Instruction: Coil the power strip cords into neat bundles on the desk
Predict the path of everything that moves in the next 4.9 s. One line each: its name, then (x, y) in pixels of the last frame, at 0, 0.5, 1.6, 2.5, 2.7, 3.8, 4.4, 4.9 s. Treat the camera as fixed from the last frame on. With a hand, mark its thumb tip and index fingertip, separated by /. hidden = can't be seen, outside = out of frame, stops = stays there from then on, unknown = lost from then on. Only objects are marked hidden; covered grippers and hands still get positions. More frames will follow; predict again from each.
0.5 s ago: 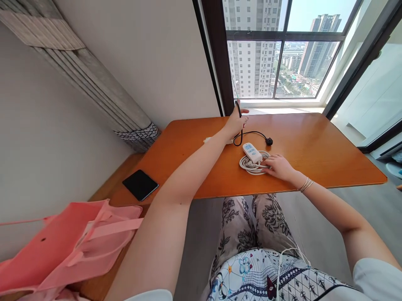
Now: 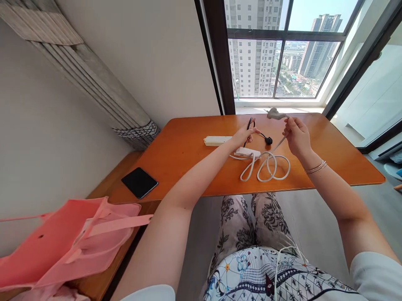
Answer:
cream power strip with black cord: (217, 141) (218, 141) (218, 141) (253, 140) (258, 144) (269, 144) (266, 141) (273, 144)
white and blue power strip with grey cord: (248, 154) (244, 161) (224, 163) (232, 158) (233, 162) (232, 166) (261, 159) (260, 151)
left hand: (257, 131)/(255, 118) (265, 169)/(269, 158) (242, 110)/(245, 106) (243, 140)/(250, 131) (246, 137)/(247, 136) (232, 145)/(227, 145) (263, 128)/(268, 118) (266, 106)/(264, 120)
right hand: (288, 115)/(284, 124) (329, 82)/(315, 93) (304, 129)/(311, 129) (267, 69)/(273, 74) (279, 76)/(285, 78) (310, 37)/(320, 34) (297, 27)/(306, 22) (306, 31)/outside

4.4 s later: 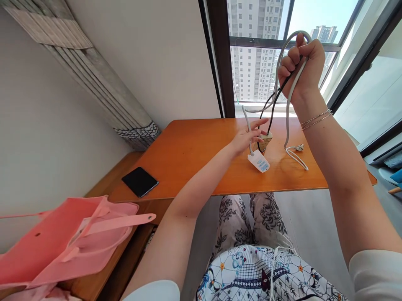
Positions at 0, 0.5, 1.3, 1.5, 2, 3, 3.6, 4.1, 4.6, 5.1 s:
cream power strip with black cord: (264, 143) (271, 145) (211, 143) (226, 145) (208, 140) (190, 146) (226, 159) (260, 158) (266, 169) (253, 171)
white and blue power strip with grey cord: (259, 161) (259, 153) (188, 139) (205, 142) (185, 141) (173, 154) (210, 166) (242, 168) (247, 172) (231, 173)
left hand: (261, 131)/(266, 121) (265, 111)/(262, 123) (227, 109)/(221, 113) (241, 111)/(234, 117) (217, 109)/(210, 116) (188, 114)/(181, 121) (232, 127)/(228, 134) (260, 125)/(261, 116) (277, 142)/(274, 141) (253, 149)/(253, 148)
right hand: (292, 44)/(299, 40) (299, 48)/(305, 20) (305, 131)/(310, 122) (257, 137)/(253, 110) (273, 149)/(275, 148) unknown

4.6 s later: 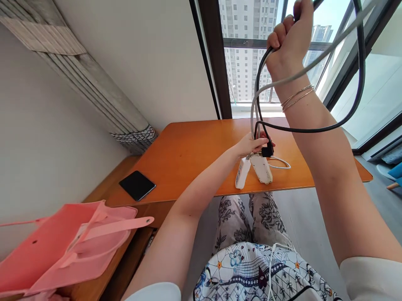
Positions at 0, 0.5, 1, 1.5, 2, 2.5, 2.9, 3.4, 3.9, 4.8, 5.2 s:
cream power strip with black cord: (261, 168) (249, 170) (242, 168) (235, 166) (232, 159) (234, 156) (234, 151) (215, 149) (227, 156) (214, 155) (221, 152)
white and blue power strip with grey cord: (242, 172) (228, 174) (223, 175) (220, 175) (222, 167) (221, 165) (222, 160) (206, 158) (216, 164) (225, 164) (206, 163)
left hand: (272, 141)/(269, 141) (248, 149)/(249, 148) (240, 146)/(232, 149) (237, 144)/(232, 149) (239, 136)/(237, 140) (245, 129)/(243, 133) (241, 118)/(242, 123) (223, 119)/(222, 123) (236, 127)/(234, 132) (231, 130)/(229, 132) (229, 131)/(229, 130)
right hand: outside (315, 44)/(315, 39) (308, 79)/(306, 77) (319, 96)/(323, 102) (273, 153)/(272, 151) (257, 151)/(257, 160) (250, 163)/(245, 162) (279, 166)/(277, 167) (268, 157)/(274, 137) (306, 116)/(314, 124) (301, 141)/(305, 136)

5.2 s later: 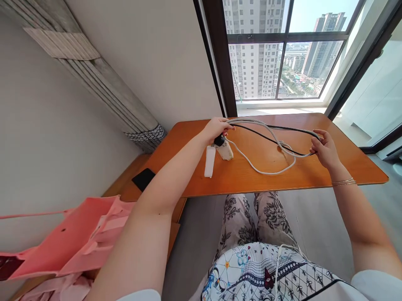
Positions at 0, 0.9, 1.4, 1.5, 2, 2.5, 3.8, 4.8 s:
cream power strip with black cord: (225, 150) (233, 154) (229, 155) (225, 158) (218, 171) (215, 177) (243, 167) (263, 125)
white and blue power strip with grey cord: (210, 161) (229, 166) (220, 165) (221, 166) (212, 179) (222, 179) (230, 177) (268, 134)
left hand: (233, 129)/(233, 128) (245, 135)/(238, 135) (246, 142)/(237, 141) (247, 148)/(240, 145) (248, 161)/(244, 157) (259, 164)/(263, 150) (271, 142)/(261, 150) (260, 110)/(257, 120)
right hand: (308, 139)/(313, 133) (267, 139)/(267, 142) (285, 143)/(286, 144) (287, 153)/(285, 151) (290, 155)/(289, 153) (282, 110)/(284, 105) (292, 101)/(292, 102) (263, 131)/(262, 140)

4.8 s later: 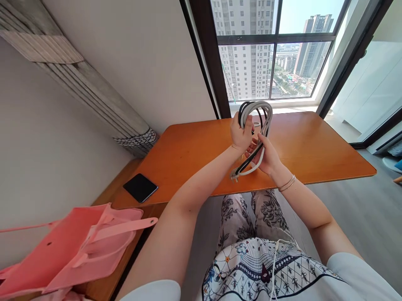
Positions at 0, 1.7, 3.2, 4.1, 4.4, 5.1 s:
cream power strip with black cord: (254, 125) (290, 173) (244, 165) (239, 156) (238, 155) (247, 149)
white and blue power strip with grey cord: (260, 134) (290, 191) (244, 175) (249, 169) (260, 165) (263, 165)
left hand: (251, 111)/(249, 121) (254, 139)/(251, 139) (254, 125)/(253, 127) (244, 125)/(248, 121) (255, 126)/(252, 127) (252, 131)/(250, 129)
right hand: (256, 132)/(254, 140) (259, 158)/(259, 153) (260, 122)/(266, 105) (256, 129)/(250, 126) (261, 123)/(257, 124) (255, 138)/(252, 132)

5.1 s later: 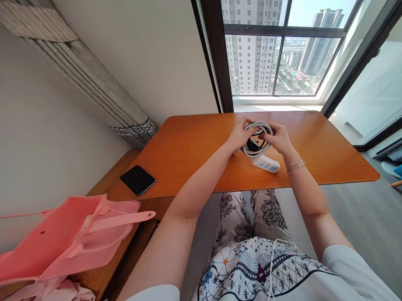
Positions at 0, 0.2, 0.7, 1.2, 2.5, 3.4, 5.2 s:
cream power strip with black cord: (251, 146) (251, 147) (251, 147) (227, 151) (246, 154) (247, 151) (256, 146)
white and blue power strip with grey cord: (266, 164) (268, 164) (267, 163) (265, 163) (269, 167) (273, 172) (253, 162)
left hand: (258, 128)/(255, 125) (258, 129)/(259, 129) (257, 130)/(257, 127) (257, 135)/(254, 126) (259, 128)/(256, 141) (253, 131)/(256, 131) (258, 141)/(252, 122)
right hand: (261, 135)/(257, 129) (261, 134)/(264, 123) (264, 134)/(262, 133) (263, 140)/(263, 135) (263, 130)/(265, 127) (271, 131)/(269, 135) (274, 111)/(266, 118)

